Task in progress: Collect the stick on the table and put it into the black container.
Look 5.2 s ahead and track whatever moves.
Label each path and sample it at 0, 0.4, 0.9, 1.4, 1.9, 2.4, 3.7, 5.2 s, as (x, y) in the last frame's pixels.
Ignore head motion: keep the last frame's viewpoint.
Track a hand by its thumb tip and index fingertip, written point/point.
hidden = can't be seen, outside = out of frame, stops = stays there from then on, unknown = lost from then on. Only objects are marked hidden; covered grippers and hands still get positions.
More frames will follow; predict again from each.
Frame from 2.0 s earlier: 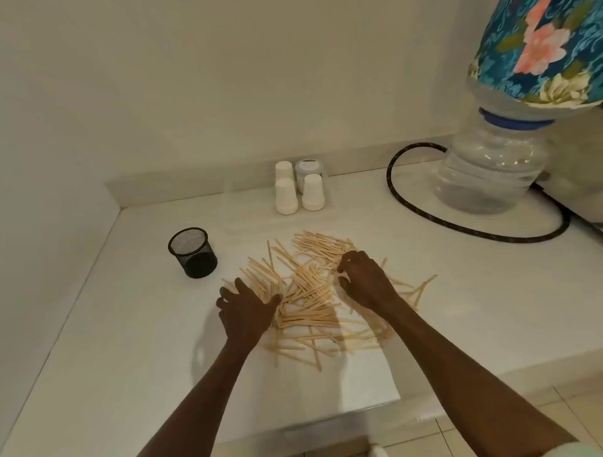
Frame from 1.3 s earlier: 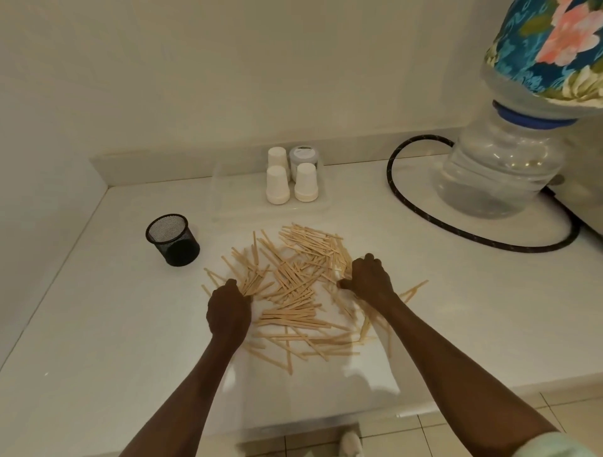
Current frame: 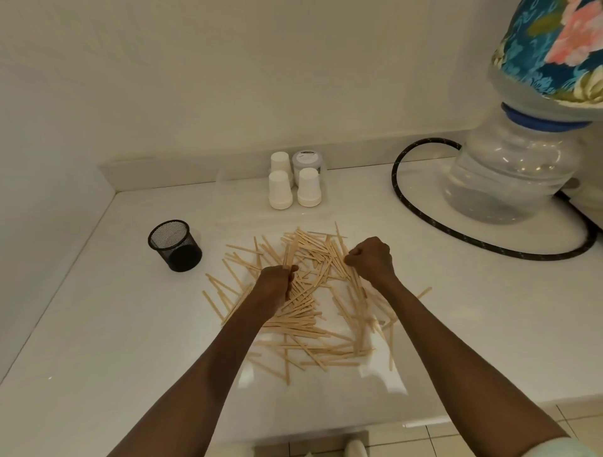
bundle of wooden sticks: (289, 259) (317, 252) (321, 241) (301, 212) (296, 210) (285, 210) (258, 229) (179, 240)
left hand: (284, 272)/(298, 274) (319, 257)/(328, 254) (325, 237)/(339, 240) (305, 216)/(312, 204) (305, 201)/(313, 210) (302, 203)/(298, 203) (267, 233)/(263, 247) (202, 279)/(194, 271)
right hand: (346, 262)/(352, 264) (321, 248)/(324, 251) (331, 233)/(324, 231) (332, 230)/(317, 242) (305, 217)/(289, 212) (306, 214)/(280, 208) (256, 216)/(250, 207) (181, 217)/(181, 214)

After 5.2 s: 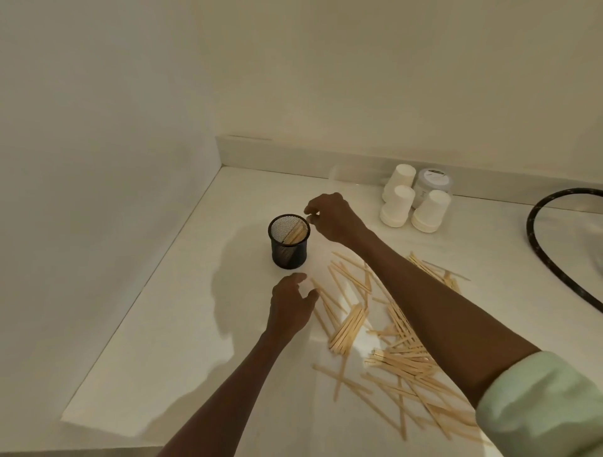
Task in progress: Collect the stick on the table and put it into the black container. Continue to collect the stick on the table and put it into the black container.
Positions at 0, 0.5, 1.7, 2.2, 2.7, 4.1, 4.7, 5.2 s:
bundle of wooden sticks: (349, 330) (349, 330) (349, 301) (398, 291) (408, 291) (412, 251) (414, 263) (403, 261)
left hand: (317, 287)/(305, 274) (351, 300)/(327, 292) (346, 314)/(336, 305) (389, 288)/(404, 294) (406, 275)/(422, 279) (437, 234)/(441, 270) (414, 267)/(419, 284) (412, 262)/(405, 278)
right hand: (312, 216)/(309, 212) (391, 262)/(399, 255) (418, 322)/(418, 317) (405, 290)/(406, 283) (423, 277)/(426, 258) (466, 256)/(419, 253) (426, 250)/(409, 231) (412, 256)/(406, 248)

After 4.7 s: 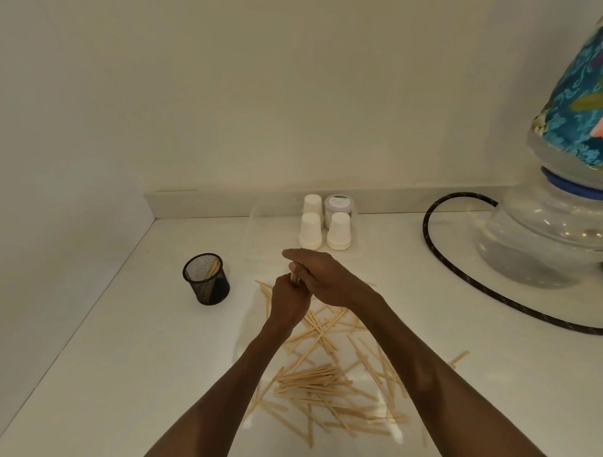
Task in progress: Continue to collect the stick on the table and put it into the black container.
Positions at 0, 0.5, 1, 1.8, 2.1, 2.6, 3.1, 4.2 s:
bundle of wooden sticks: (295, 278) (287, 277) (238, 256) (205, 271) hidden hidden hidden hidden
left hand: (302, 281)/(304, 295) (301, 278)/(292, 292) (260, 307)/(251, 305) (240, 326)/(236, 330) (267, 330)/(256, 324) (315, 334)/(276, 317) (330, 323)/(296, 318) (294, 331)/(295, 332)
right hand: (295, 264)/(285, 251) (288, 271)/(284, 266) (250, 237)/(245, 236) (227, 255)/(224, 251) (284, 259)/(283, 257) (342, 327)/(360, 304) (348, 328)/(361, 319) (355, 320)/(362, 314)

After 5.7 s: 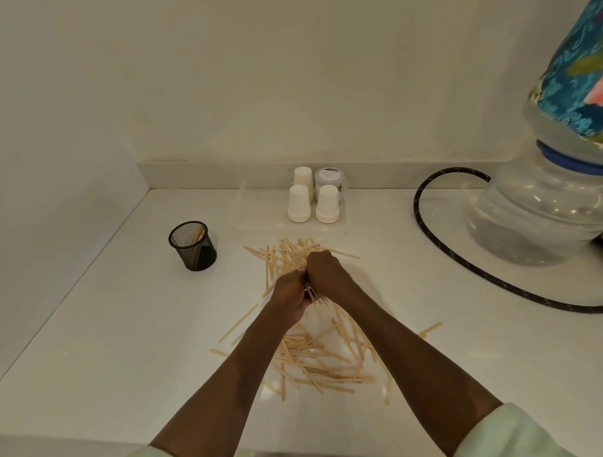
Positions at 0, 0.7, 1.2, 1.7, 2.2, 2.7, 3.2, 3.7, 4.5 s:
bundle of wooden sticks: (309, 287) (297, 258) (302, 244) (287, 247) (291, 252) (268, 262) (236, 265) (185, 225) (189, 236)
left hand: (308, 275)/(318, 276) (294, 254)/(306, 255) (320, 235)/(321, 251) (297, 225)/(312, 255) (311, 243)/(315, 270) (285, 259)/(280, 282) (254, 261)/(240, 283) (223, 286)/(218, 283) (230, 282)/(229, 282)
right hand: (313, 270)/(314, 275) (320, 260)/(308, 271) (310, 243)/(298, 244) (330, 245)/(302, 243) (317, 245)/(285, 247) (261, 247)/(259, 231) (236, 254)/(230, 253) (200, 201)/(195, 205) (227, 216)/(227, 217)

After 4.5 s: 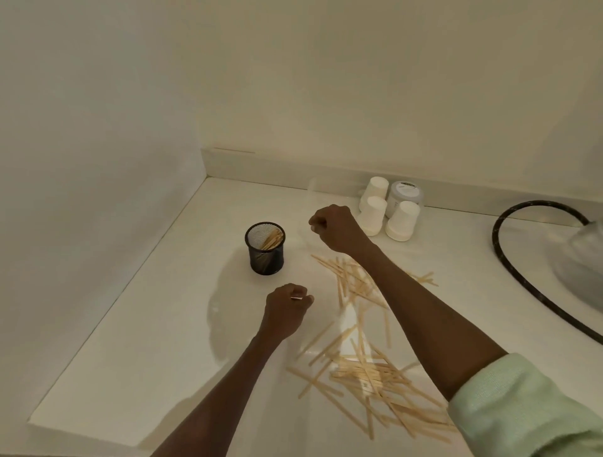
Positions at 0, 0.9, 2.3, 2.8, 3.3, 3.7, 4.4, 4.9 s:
bundle of wooden sticks: (352, 280) (363, 272) (369, 281) (377, 278) (376, 280) (384, 280) (400, 279) (390, 273)
left hand: (310, 296)/(307, 295) (351, 312)/(349, 288) (370, 290)/(339, 279) (349, 289)/(354, 293) (351, 292)/(349, 298) (367, 291)/(366, 301) (391, 289)/(405, 289) (387, 276)/(391, 281)
right hand: (315, 225)/(314, 225) (373, 282)/(391, 269) (377, 293)/(396, 280) (397, 292)/(389, 291) (400, 295)/(390, 295) (393, 293)/(395, 295) (396, 285)/(394, 296) (405, 289)/(391, 290)

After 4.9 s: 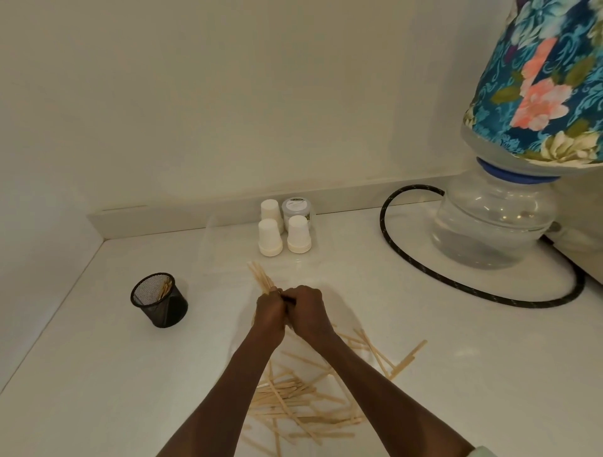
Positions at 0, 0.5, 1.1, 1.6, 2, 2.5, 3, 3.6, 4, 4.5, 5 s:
bundle of wooden sticks: (273, 290) (268, 291) (271, 263) (284, 272) (273, 272) (272, 276) (276, 279) (278, 279) (265, 280) (259, 269) (230, 286)
left hand: (277, 293)/(287, 296) (262, 278)/(275, 281) (272, 253)/(283, 268) (302, 260)/(297, 276) (276, 260)/(290, 270) (263, 257)/(287, 258) (270, 251)/(283, 260) (262, 249)/(286, 260) (267, 272)/(284, 280) (260, 282)/(268, 289) (243, 288)/(238, 294)
right hand: (289, 301)/(279, 306) (298, 287)/(298, 280) (294, 300)/(284, 300) (301, 279)/(281, 275) (312, 271)/(284, 273) (281, 299)/(273, 277) (285, 303)/(279, 309) (286, 302)/(279, 309) (275, 293)/(270, 313) (250, 272)/(249, 259) (232, 273)/(227, 270)

